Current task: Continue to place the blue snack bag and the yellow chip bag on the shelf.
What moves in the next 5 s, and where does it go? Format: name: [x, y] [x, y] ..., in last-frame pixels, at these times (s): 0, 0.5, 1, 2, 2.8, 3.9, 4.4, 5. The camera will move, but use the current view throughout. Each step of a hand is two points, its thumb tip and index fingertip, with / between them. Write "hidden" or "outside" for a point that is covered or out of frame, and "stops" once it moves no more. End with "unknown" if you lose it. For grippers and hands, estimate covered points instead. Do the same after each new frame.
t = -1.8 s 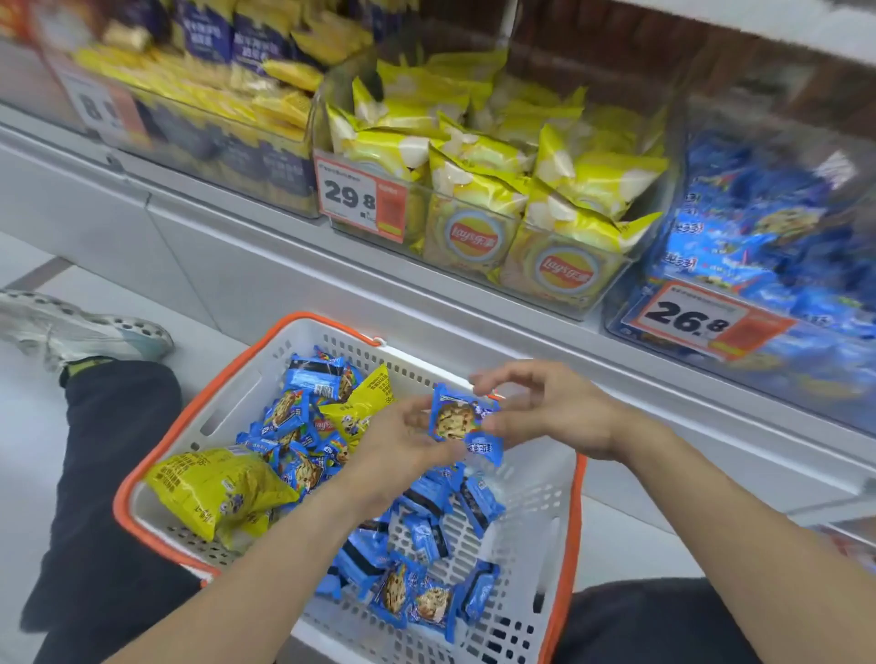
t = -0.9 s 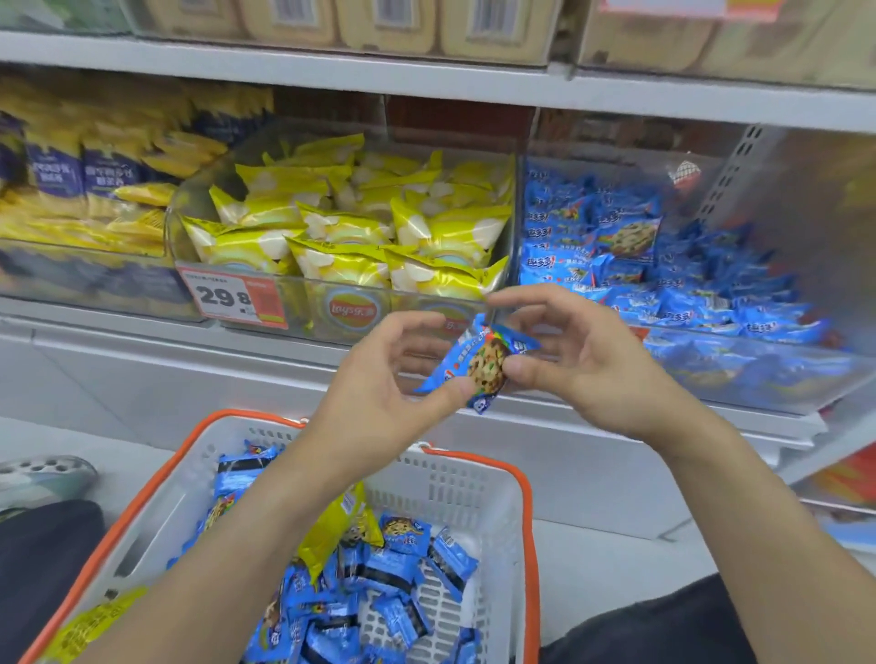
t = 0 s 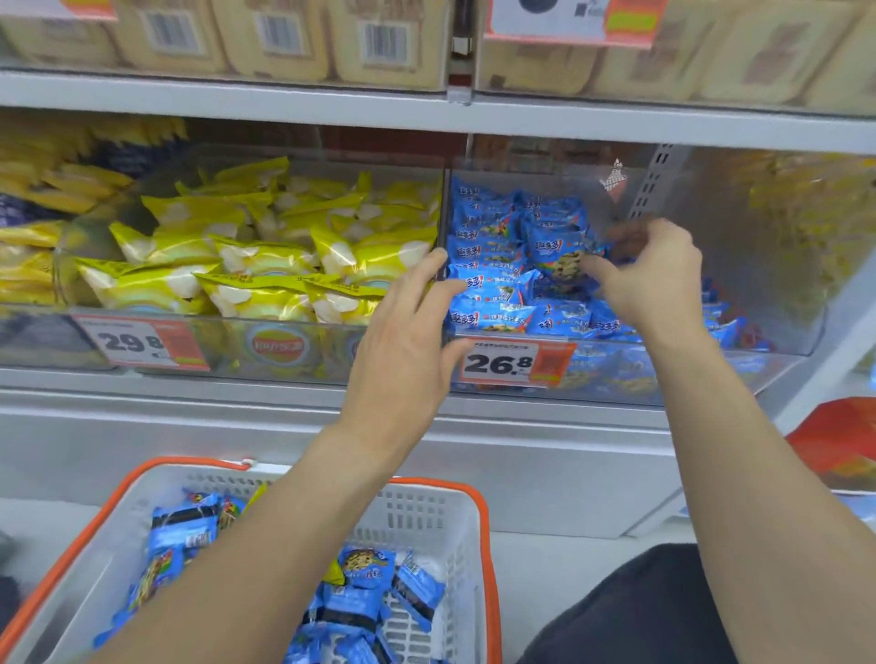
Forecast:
small blue snack bag: hidden hidden hidden outside [311, 619] [588, 261] [558, 270] hidden
left hand: [463, 347]/[452, 290] [464, 347]/[455, 300] [409, 355]/[408, 334] outside [305, 632]/[303, 610] [494, 329]/[459, 274] [488, 335]/[459, 289] [390, 418]/[394, 392]
right hand: [584, 251]/[605, 235] [568, 258]/[572, 243] [544, 268]/[539, 272] outside outside/[316, 617] [599, 279]/[615, 255] [566, 272]/[565, 257] [497, 310]/[488, 299]

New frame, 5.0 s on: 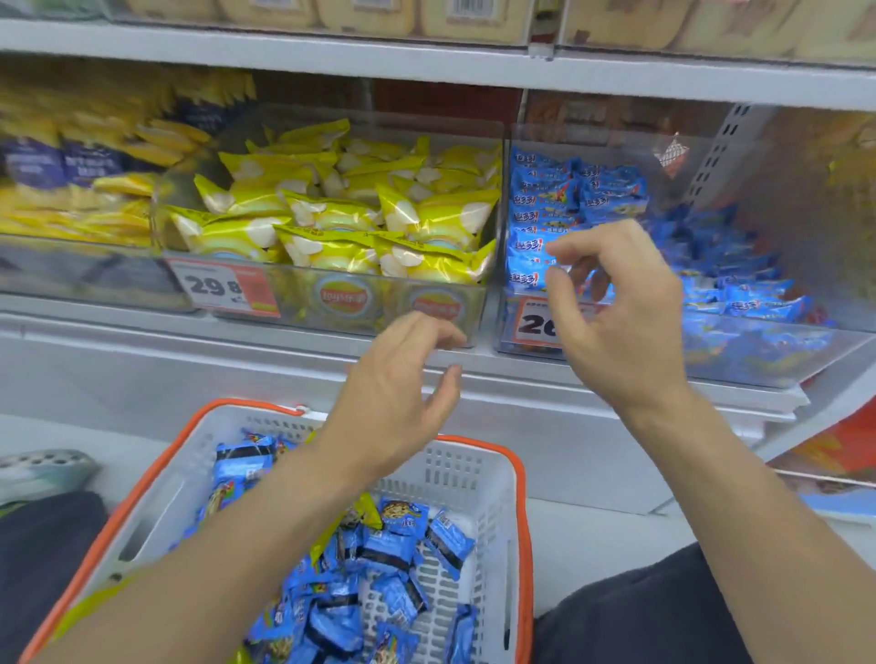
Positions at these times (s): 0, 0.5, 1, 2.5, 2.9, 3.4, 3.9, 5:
small blue snack bag: hidden hidden outside [563, 290] [650, 234] [626, 253] [623, 252] [617, 251]
left hand: [452, 366]/[457, 342] [251, 566]/[249, 524] [245, 575]/[238, 543] [513, 300]/[486, 259] [547, 327]/[526, 231] [534, 334]/[526, 247] [536, 327]/[546, 251] [346, 436]/[356, 406]
right hand: [565, 266]/[556, 255] [339, 563]/[315, 550] outside/[295, 652] [575, 305]/[572, 261] [650, 246]/[659, 201] [620, 256]/[621, 230] [630, 242]/[621, 206] [429, 374]/[418, 371]

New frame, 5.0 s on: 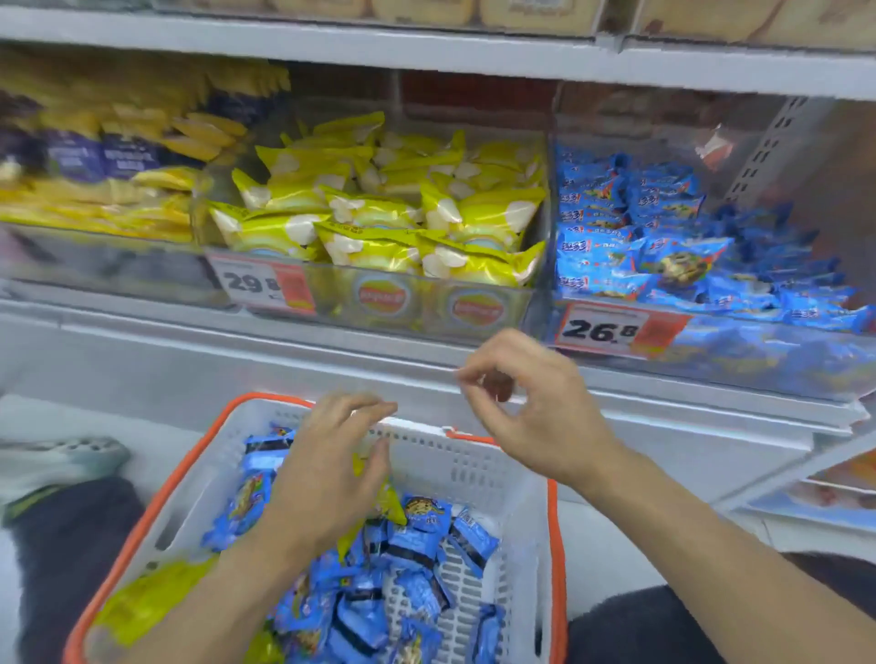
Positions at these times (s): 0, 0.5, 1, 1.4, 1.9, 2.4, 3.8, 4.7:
small blue snack bag: hidden hidden [300, 588] [333, 544] [430, 409] [693, 232] [696, 274] [696, 274]
left hand: [385, 439]/[393, 408] [231, 635]/[228, 589] [238, 611]/[226, 584] [300, 524]/[295, 515] [418, 404]/[407, 403] [605, 283]/[565, 228] [473, 363]/[483, 344] [252, 610]/[262, 586]
right hand: [473, 380]/[464, 377] [282, 576]/[270, 534] [288, 620]/[302, 558] [313, 579]/[348, 528] [447, 415]/[442, 386] [694, 256]/[735, 217] [584, 282]/[572, 274] [285, 636]/[309, 586]

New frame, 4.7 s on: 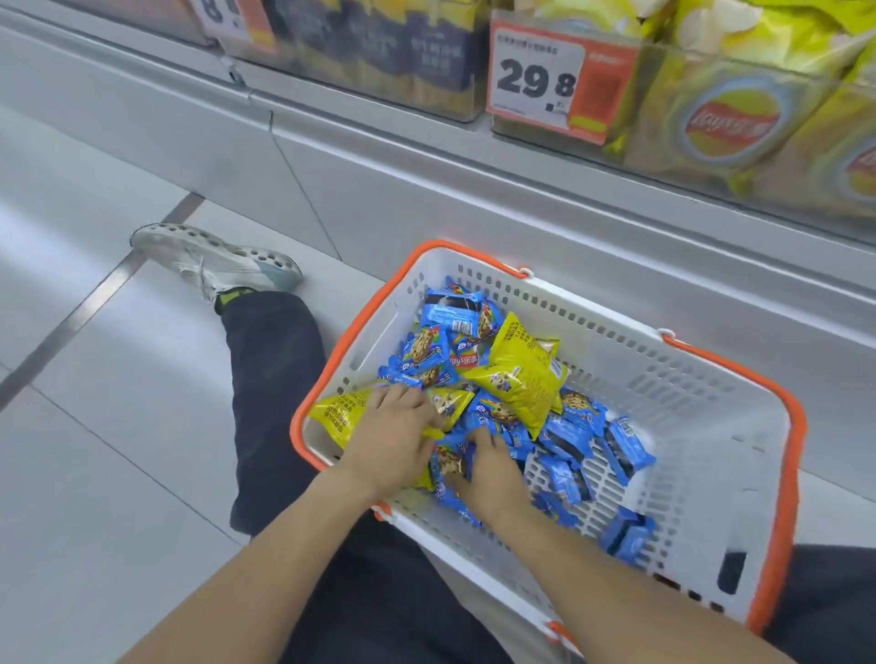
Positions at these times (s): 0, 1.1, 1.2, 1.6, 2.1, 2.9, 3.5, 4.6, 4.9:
small blue snack bag: [453, 468] [765, 270] [854, 246] outside outside outside stops
small blue snack bag: hidden hidden hidden hidden hidden hidden hidden [604, 319] outside
left hand: [430, 447]/[438, 430] [758, 301]/[752, 267] [868, 282]/[849, 217] outside outside [857, 303]/outside [421, 426]/[415, 392] [582, 315]/[548, 291] [825, 304]/[824, 230]
right hand: [447, 474]/[468, 440] [789, 299]/[810, 173] outside outside outside outside [475, 414]/[460, 382] [622, 325]/[654, 305] [872, 320]/outside

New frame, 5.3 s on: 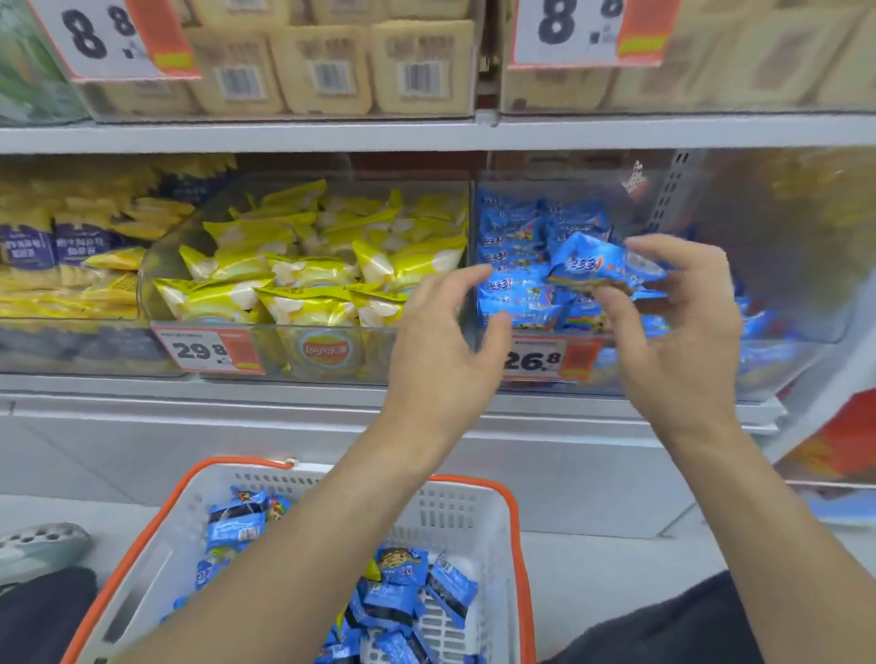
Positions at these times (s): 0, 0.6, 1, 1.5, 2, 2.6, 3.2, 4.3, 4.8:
small blue snack bag: [600, 267] [623, 305] [598, 312] [597, 313] [612, 316] stops
small blue snack bag: outside outside outside outside outside outside outside [431, 385] [673, 238]
left hand: [503, 311]/[489, 264] [527, 375]/[530, 297] [533, 373]/[530, 296] [528, 379]/[528, 300] [425, 427]/[431, 421] [315, 639]/[321, 568] [323, 643]/[325, 579] [401, 384]/[420, 387] [588, 298]/[577, 266]
right hand: [603, 286]/[623, 251] [632, 315]/[630, 285] [610, 327]/[607, 305] [584, 342]/[601, 321] [461, 414]/[457, 405] outside outside [423, 407]/[427, 367] [657, 261]/[716, 219]

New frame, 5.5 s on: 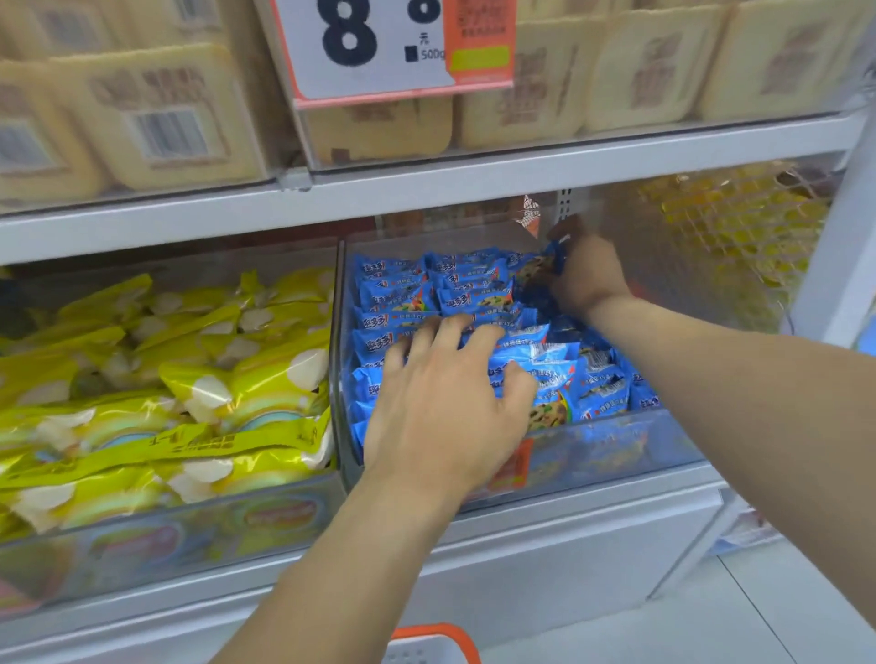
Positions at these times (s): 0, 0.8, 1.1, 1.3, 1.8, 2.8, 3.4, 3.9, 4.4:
small blue snack bag: [543, 263] [532, 264] [528, 266] stops
small blue snack bag: outside outside outside outside outside outside outside outside [303, 536]
white shopping basket with orange handles: [418, 650] [418, 650] [418, 650] [418, 650] [418, 650] outside outside outside outside
left hand: [514, 366]/[502, 332] [511, 364]/[501, 331] [513, 365]/[501, 329] [514, 365]/[502, 326] [381, 639]/[398, 616] outside outside outside [275, 597]/[286, 542]
right hand: [538, 279]/[554, 240] [527, 270]/[532, 249] [557, 279]/[532, 244] [571, 272]/[558, 234] [454, 524]/[445, 492] outside outside outside [305, 538]/[305, 547]

